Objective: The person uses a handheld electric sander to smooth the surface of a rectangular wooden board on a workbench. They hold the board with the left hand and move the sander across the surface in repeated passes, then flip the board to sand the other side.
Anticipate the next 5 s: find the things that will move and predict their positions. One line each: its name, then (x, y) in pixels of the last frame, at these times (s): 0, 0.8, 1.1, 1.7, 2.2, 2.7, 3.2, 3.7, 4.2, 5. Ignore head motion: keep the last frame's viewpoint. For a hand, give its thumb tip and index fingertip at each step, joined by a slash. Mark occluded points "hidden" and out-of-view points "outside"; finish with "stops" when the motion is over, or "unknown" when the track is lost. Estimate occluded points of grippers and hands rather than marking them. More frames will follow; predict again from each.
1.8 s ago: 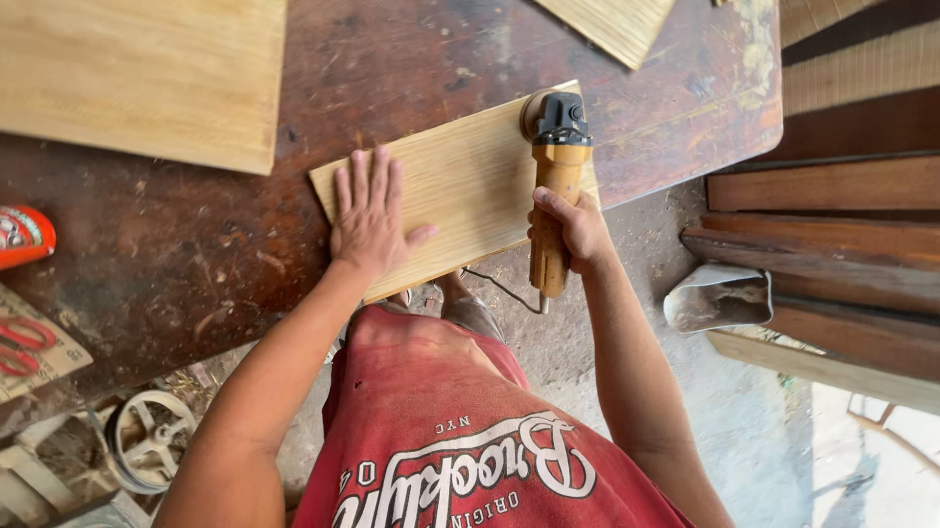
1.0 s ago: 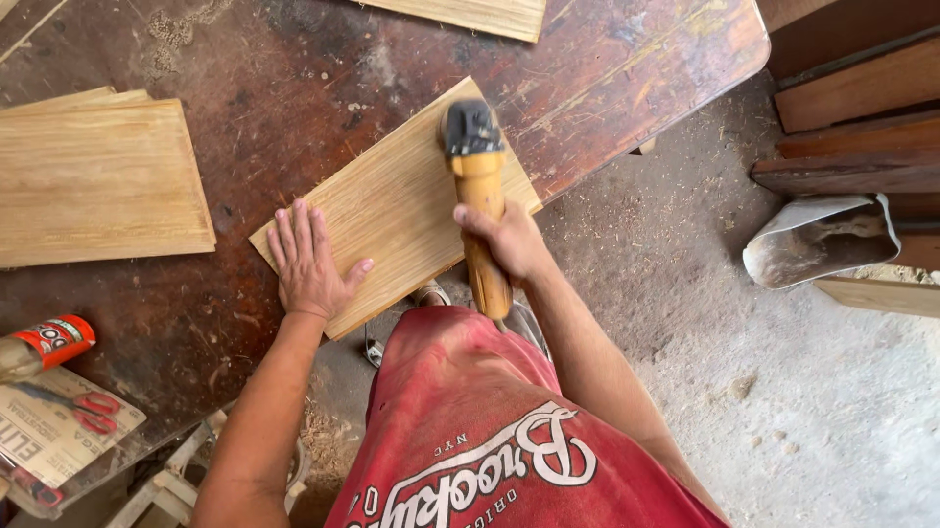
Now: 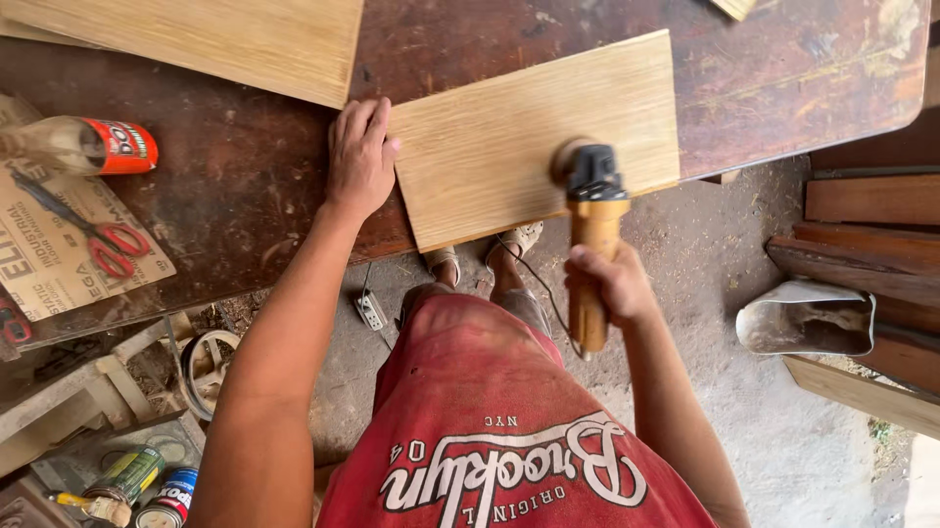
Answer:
yellow and black electric sander: (595, 227) (575, 196) (478, 242) (480, 259) (522, 217) (468, 260) (516, 222) (520, 197) (442, 206) (642, 132)
rectangular light wooden board: (539, 141) (531, 142) (532, 144) (519, 150) (515, 149) (517, 148) (513, 148) stops
left hand: (396, 143)/(386, 99) (404, 146)/(387, 128) (397, 142)/(388, 129) (383, 142)/(383, 129) (405, 155)/(384, 129) (400, 148)/(384, 129) (378, 138)/(379, 125) (376, 138)/(378, 127) (352, 133)/(364, 117) (402, 154)/(386, 104)
right hand: (575, 248)/(576, 246) (552, 210)/(553, 216) (461, 272)/(472, 267) (465, 291)/(475, 280) (502, 246)/(514, 243) (455, 293)/(465, 283) (495, 247)/(505, 250) (500, 220)/(511, 220) (431, 241)/(444, 234) (623, 146)/(620, 153)

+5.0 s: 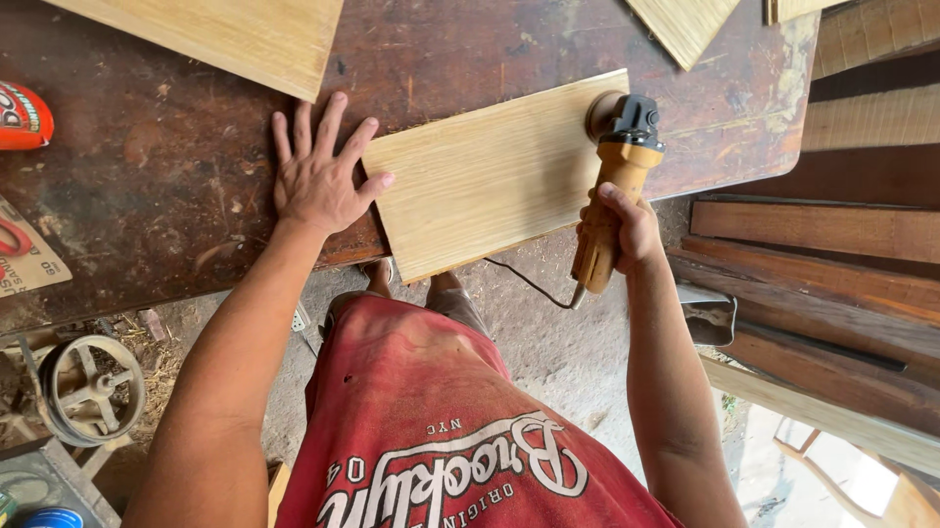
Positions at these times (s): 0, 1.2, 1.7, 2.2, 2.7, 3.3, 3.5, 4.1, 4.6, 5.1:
yellow and black electric sander: (620, 176) (557, 224) (628, 191) (606, 184) (620, 164) (648, 213) (590, 232) (620, 233) (475, 265) (476, 271)
left hand: (391, 177)/(372, 123) (467, 225)/(442, 152) (474, 224)/(453, 153) (470, 220)/(449, 149) (470, 223)/(451, 153) (471, 216)/(451, 150) (473, 218)/(452, 151) (383, 175)/(354, 133) (374, 165)/(361, 141) (370, 161)/(362, 144)
right hand: (606, 187)/(596, 191) (552, 250)/(551, 240) (611, 213)/(608, 214) (600, 199)/(590, 200) (612, 181)/(597, 190) (633, 228)/(628, 228) (578, 249)/(576, 245) (606, 245)/(598, 244) (463, 293)/(466, 278) (465, 303)/(470, 293)

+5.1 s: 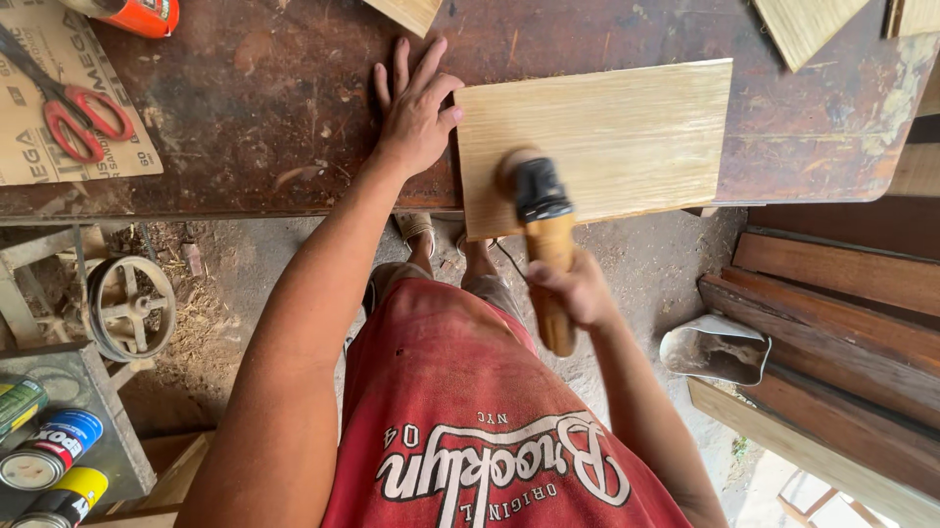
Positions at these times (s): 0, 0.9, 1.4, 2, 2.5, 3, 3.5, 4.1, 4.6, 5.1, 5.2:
yellow and black electric sander: (548, 239) (551, 220) (642, 223) (685, 201) (702, 212) (710, 211) (698, 240) (718, 187) (692, 190) (720, 163) (724, 158)
left hand: (461, 114)/(457, 96) (458, 115)/(456, 92) (459, 115)/(455, 83) (538, 196)/(536, 112) (553, 196)/(551, 114) (554, 198)/(553, 113) (554, 200)/(553, 117) (554, 200)/(551, 115) (559, 199)/(555, 117) (550, 197)/(546, 119) (545, 201)/(539, 122)
right hand: (533, 268)/(535, 261) (531, 241)/(535, 240) (624, 237)/(617, 237) (669, 209)/(663, 214) (679, 234)/(676, 224) (696, 229)/(683, 222) (683, 259)/(676, 249) (701, 204)/(687, 205) (678, 215)/(677, 207) (704, 189)/(692, 187) (702, 185)/(690, 183)

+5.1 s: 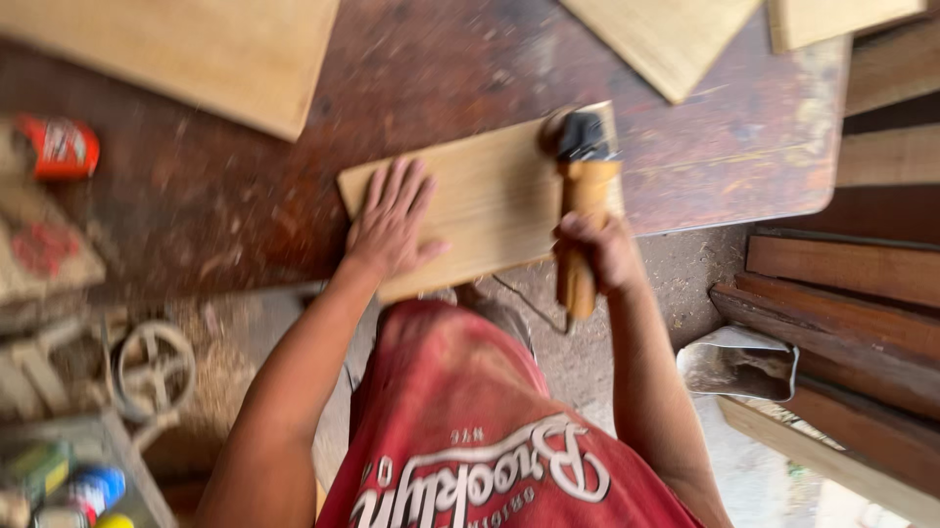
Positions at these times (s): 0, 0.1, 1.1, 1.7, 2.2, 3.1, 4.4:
yellow and black electric sander: (585, 195) (586, 190) (543, 203) (409, 286) (548, 269) (566, 288) (712, 313)
rectangular light wooden board: (482, 198) (470, 203) (460, 214) (459, 208) (449, 207) (498, 198) (511, 197)
left hand: (447, 245)/(429, 176) (443, 250)/(421, 180) (364, 265)/(323, 214) (333, 284)/(297, 213) (343, 244)/(307, 197) (452, 242)/(447, 185) (439, 255)/(463, 216)
right hand: (572, 222)/(569, 220) (569, 218)/(566, 217) (531, 224)/(532, 218) (414, 317)/(416, 297) (535, 285)/(536, 283) (547, 309)/(553, 302) (699, 338)/(682, 308)

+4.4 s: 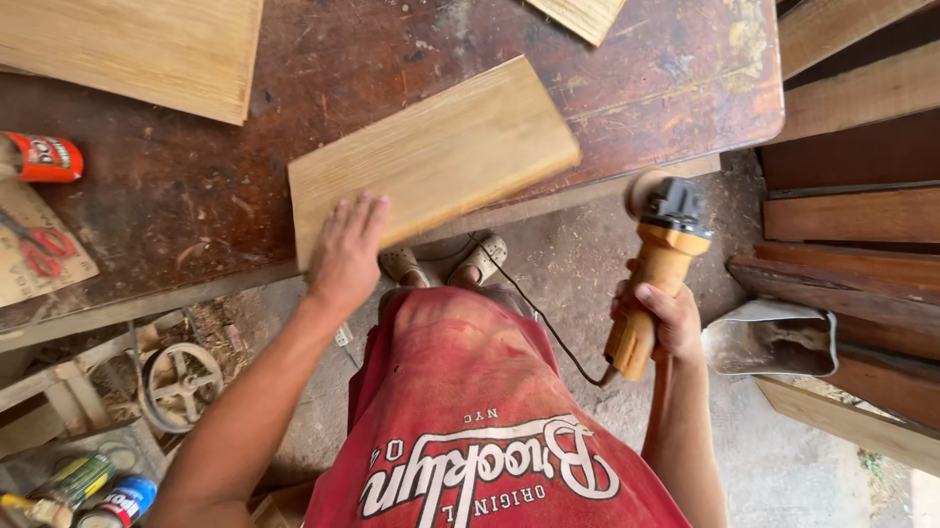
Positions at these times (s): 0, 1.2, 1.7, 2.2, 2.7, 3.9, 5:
yellow and black electric sander: (660, 264) (352, 290) (487, 247) (468, 238) (586, 218) (384, 249) (440, 243)
rectangular light wooden board: (429, 166) (427, 148) (424, 145) (446, 134) (445, 132) (454, 135) (443, 137)
left hand: (365, 230)/(381, 190) (304, 175)/(280, 123) (330, 191)/(293, 117) (349, 173)/(309, 105) (348, 171)/(304, 103) (332, 148)/(311, 99) (331, 151)/(307, 99)
right hand: (643, 290)/(633, 264) (338, 328)/(354, 304) (471, 267)/(475, 261) (445, 262)/(461, 260) (561, 235)/(566, 236) (367, 281)/(384, 270) (419, 269)/(436, 262)

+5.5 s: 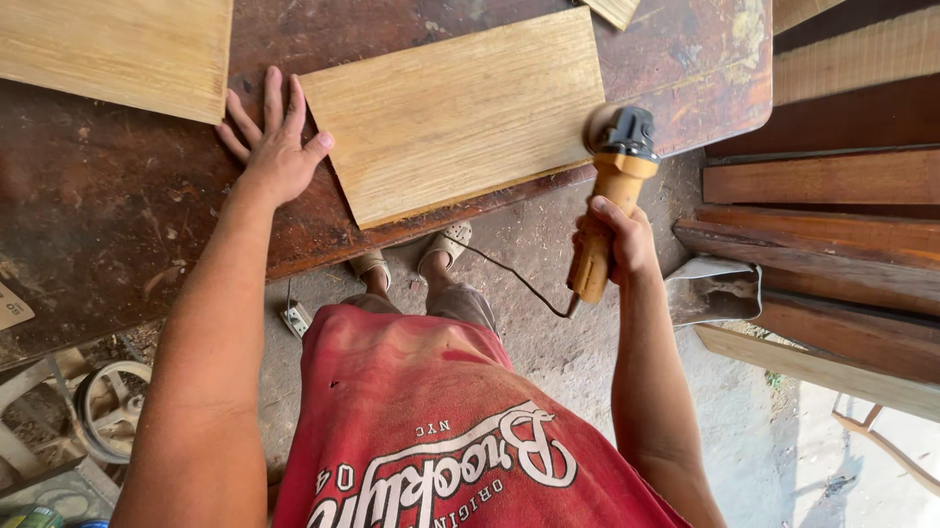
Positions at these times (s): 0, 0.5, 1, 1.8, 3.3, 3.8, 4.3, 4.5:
yellow and black electric sander: (614, 191) (562, 209) (535, 236) (596, 195) (551, 218) (433, 259) (460, 226) (508, 211)
left hand: (331, 138)/(295, 78) (327, 116)/(280, 53) (384, 91)/(361, 57) (337, 115)/(296, 79) (326, 133)/(297, 77) (326, 130)/(314, 79) (333, 133)/(319, 81) (338, 140)/(323, 78)
right hand: (599, 204)/(596, 205) (547, 230)/(548, 220) (523, 265)/(526, 245) (579, 216)/(581, 209) (532, 240)/(535, 239) (418, 296)/(427, 277) (441, 253)/(452, 248) (491, 228)/(497, 228)

